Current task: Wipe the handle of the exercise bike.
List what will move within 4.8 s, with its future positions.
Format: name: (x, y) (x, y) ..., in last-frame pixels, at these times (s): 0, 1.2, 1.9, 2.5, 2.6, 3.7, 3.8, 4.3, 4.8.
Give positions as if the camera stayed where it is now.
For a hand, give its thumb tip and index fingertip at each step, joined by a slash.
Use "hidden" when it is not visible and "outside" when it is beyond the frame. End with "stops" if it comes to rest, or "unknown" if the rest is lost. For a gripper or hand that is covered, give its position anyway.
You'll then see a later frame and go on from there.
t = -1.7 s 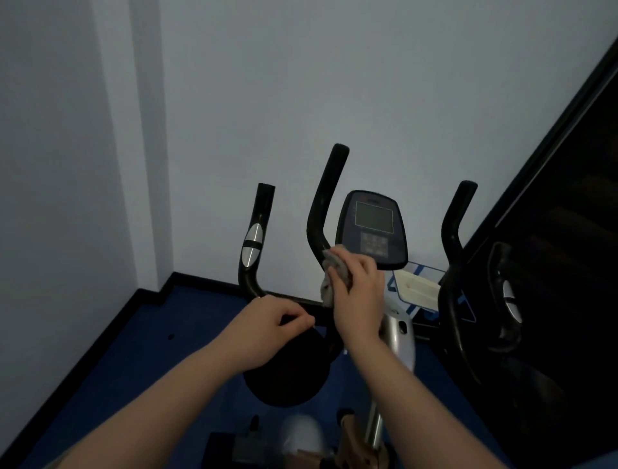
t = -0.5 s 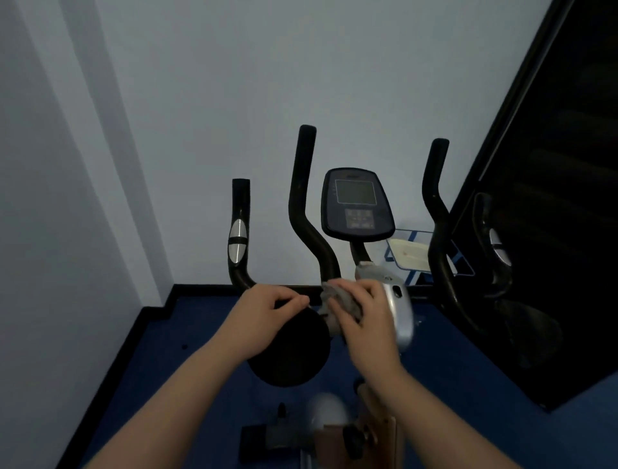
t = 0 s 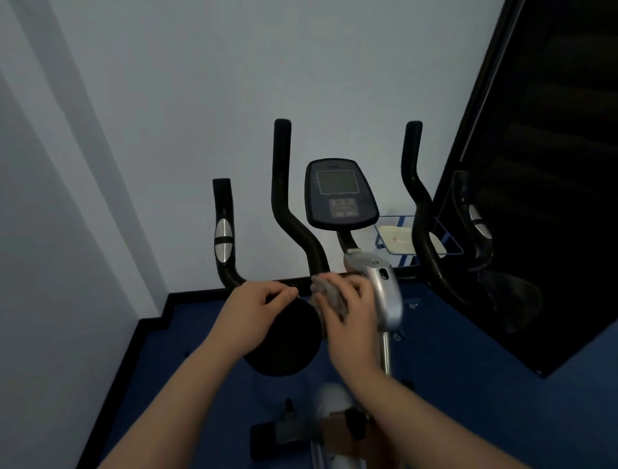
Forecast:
gray cleaning cloth: (329, 297) (324, 289) (308, 262) (312, 260) (306, 247) (326, 287) (328, 303) (328, 292) (327, 301)
right hand: (318, 297)/(316, 277) (317, 283)/(313, 265) (303, 250)/(295, 238) (308, 254)/(304, 238) (305, 235)/(301, 223) (320, 285)/(317, 268) (319, 308)/(316, 287) (317, 293)/(315, 271) (316, 303)/(315, 282)

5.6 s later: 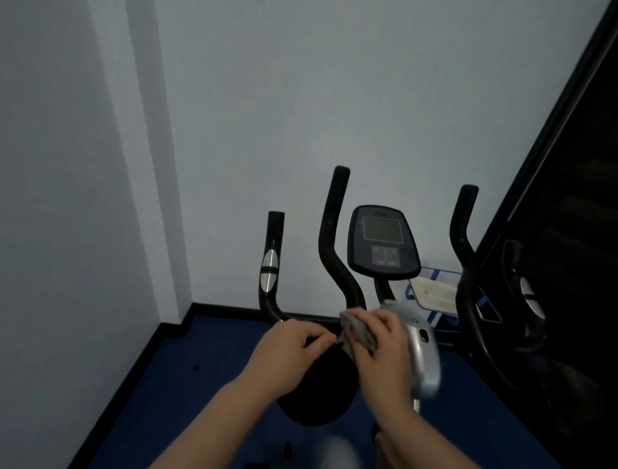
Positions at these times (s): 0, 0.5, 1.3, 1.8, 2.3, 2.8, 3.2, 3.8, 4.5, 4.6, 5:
gray cleaning cloth: (355, 332) (352, 297) (322, 239) (326, 227) (338, 196) (331, 219) (329, 232) (334, 277) (352, 290) (355, 313) (368, 358)
left hand: (336, 335)/(340, 347) (332, 318)/(340, 325) (308, 263)/(316, 269) (297, 254)/(303, 259) (309, 250)/(317, 255) (304, 248)/(311, 254) (304, 264)/(312, 269) (333, 321)/(339, 330) (320, 320)/(319, 331) (319, 326)/(316, 340) (313, 330)/(317, 333)
right hand: (348, 333)/(344, 312) (345, 289)/(343, 273) (321, 234)/(318, 218) (323, 218)/(327, 214) (339, 194)/(341, 182) (328, 212)/(328, 203) (321, 227)/(321, 217) (319, 277)/(317, 265) (344, 280)/(345, 272) (345, 306)/(344, 297) (355, 361)/(358, 336)

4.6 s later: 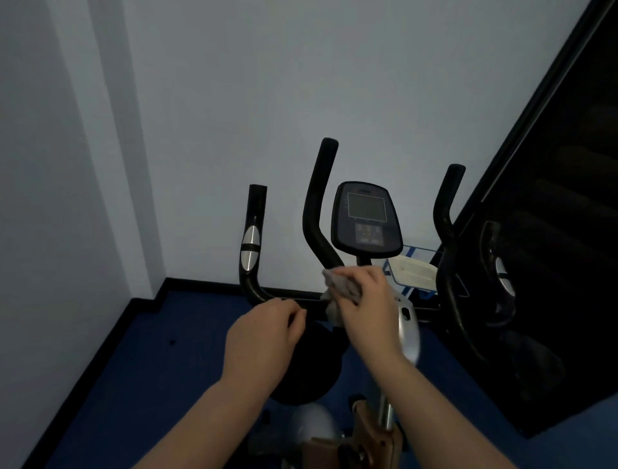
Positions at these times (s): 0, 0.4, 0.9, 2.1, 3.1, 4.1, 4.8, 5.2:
gray cleaning cloth: (340, 291) (351, 336) (349, 320) (334, 274) (319, 234) (372, 296) (366, 299) (365, 297)
left hand: (303, 305)/(300, 319) (297, 309)/(301, 312) (293, 309)/(299, 309) (307, 297)/(291, 322) (307, 295)/(292, 321) (306, 300)/(290, 328) stops
right hand: (330, 284)/(329, 275) (338, 338)/(343, 315) (339, 316)/(344, 301) (335, 267)/(330, 248) (316, 227)/(313, 217) (376, 294)/(371, 274) (369, 303)/(364, 280) (369, 308)/(363, 281)

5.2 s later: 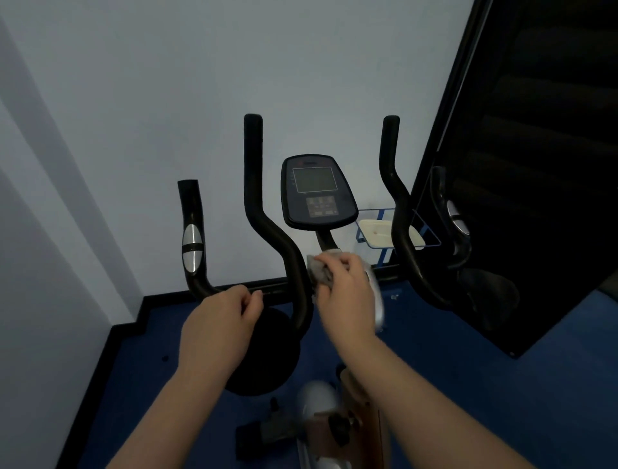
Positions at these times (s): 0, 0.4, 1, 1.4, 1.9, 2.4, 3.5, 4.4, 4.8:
gray cleaning cloth: (321, 271) (311, 298) (369, 296) (355, 272) (341, 262) (337, 256) (335, 256) (348, 268) (329, 286)
left hand: (258, 287)/(246, 319) (258, 288)/(246, 319) (266, 286)/(256, 315) (261, 340)/(270, 319) (288, 288)/(277, 318) (278, 302)/(275, 326) (280, 305)/(280, 327) (279, 305)/(279, 325) (278, 304)/(280, 318)
right hand: (327, 281)/(316, 255) (300, 301)/(303, 280) (365, 298)/(370, 276) (352, 275)/(354, 252) (340, 255)/(332, 252) (336, 253)/(329, 259) (334, 255)/(324, 260) (350, 268)/(352, 248) (334, 282)/(317, 260)

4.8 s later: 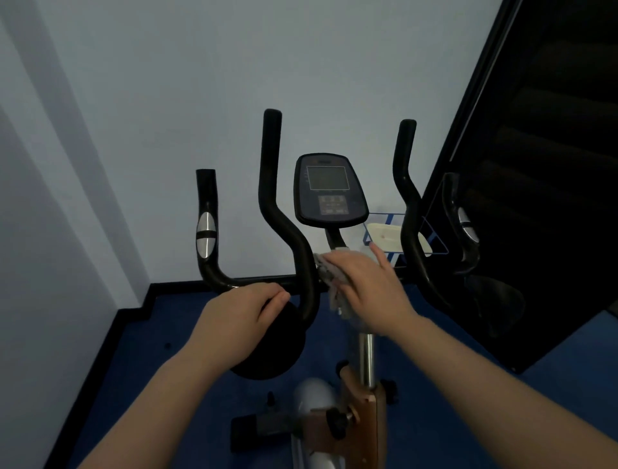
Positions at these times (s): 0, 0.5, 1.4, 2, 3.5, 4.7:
gray cleaning cloth: (336, 280) (288, 268) (263, 284) (239, 279) (241, 280) (257, 279)
left hand: (286, 293)/(287, 307) (247, 289)/(258, 283) (238, 289)/(247, 305) (230, 293)/(241, 310) (233, 292)/(243, 309) (238, 293)/(244, 308)
right hand: (341, 277)/(326, 255) (290, 266)/(267, 250) (261, 284)/(245, 263) (234, 285)/(236, 274) (207, 278)/(231, 288) (244, 282)/(251, 269)

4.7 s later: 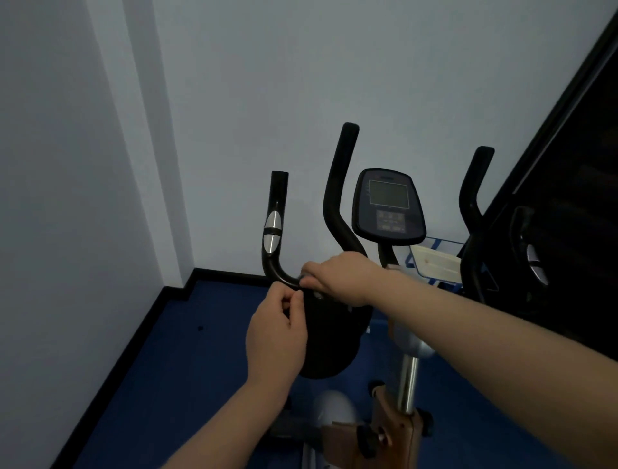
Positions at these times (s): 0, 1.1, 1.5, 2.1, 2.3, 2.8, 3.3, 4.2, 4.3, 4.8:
gray cleaning cloth: (311, 281) (278, 278) (274, 244) (272, 187) (275, 203) (271, 206) (267, 209) (273, 209) (272, 204) (267, 242)
left hand: (298, 291)/(301, 307) (259, 178)/(272, 170) (260, 172)/(276, 170) (252, 167)/(277, 168) (252, 164)/(277, 168) (262, 171)/(281, 165) (260, 171)/(279, 165) (274, 177)/(279, 171) (273, 176)/(278, 171) (274, 204)/(290, 208)
right hand: (300, 282)/(306, 271) (271, 249)/(271, 260) (274, 222)/(287, 206) (275, 177)/(279, 164) (287, 179)/(279, 182) (275, 192)/(279, 194) (269, 201)/(289, 186) (281, 188)/(282, 195) (280, 183)/(281, 186) (275, 230)/(285, 238)

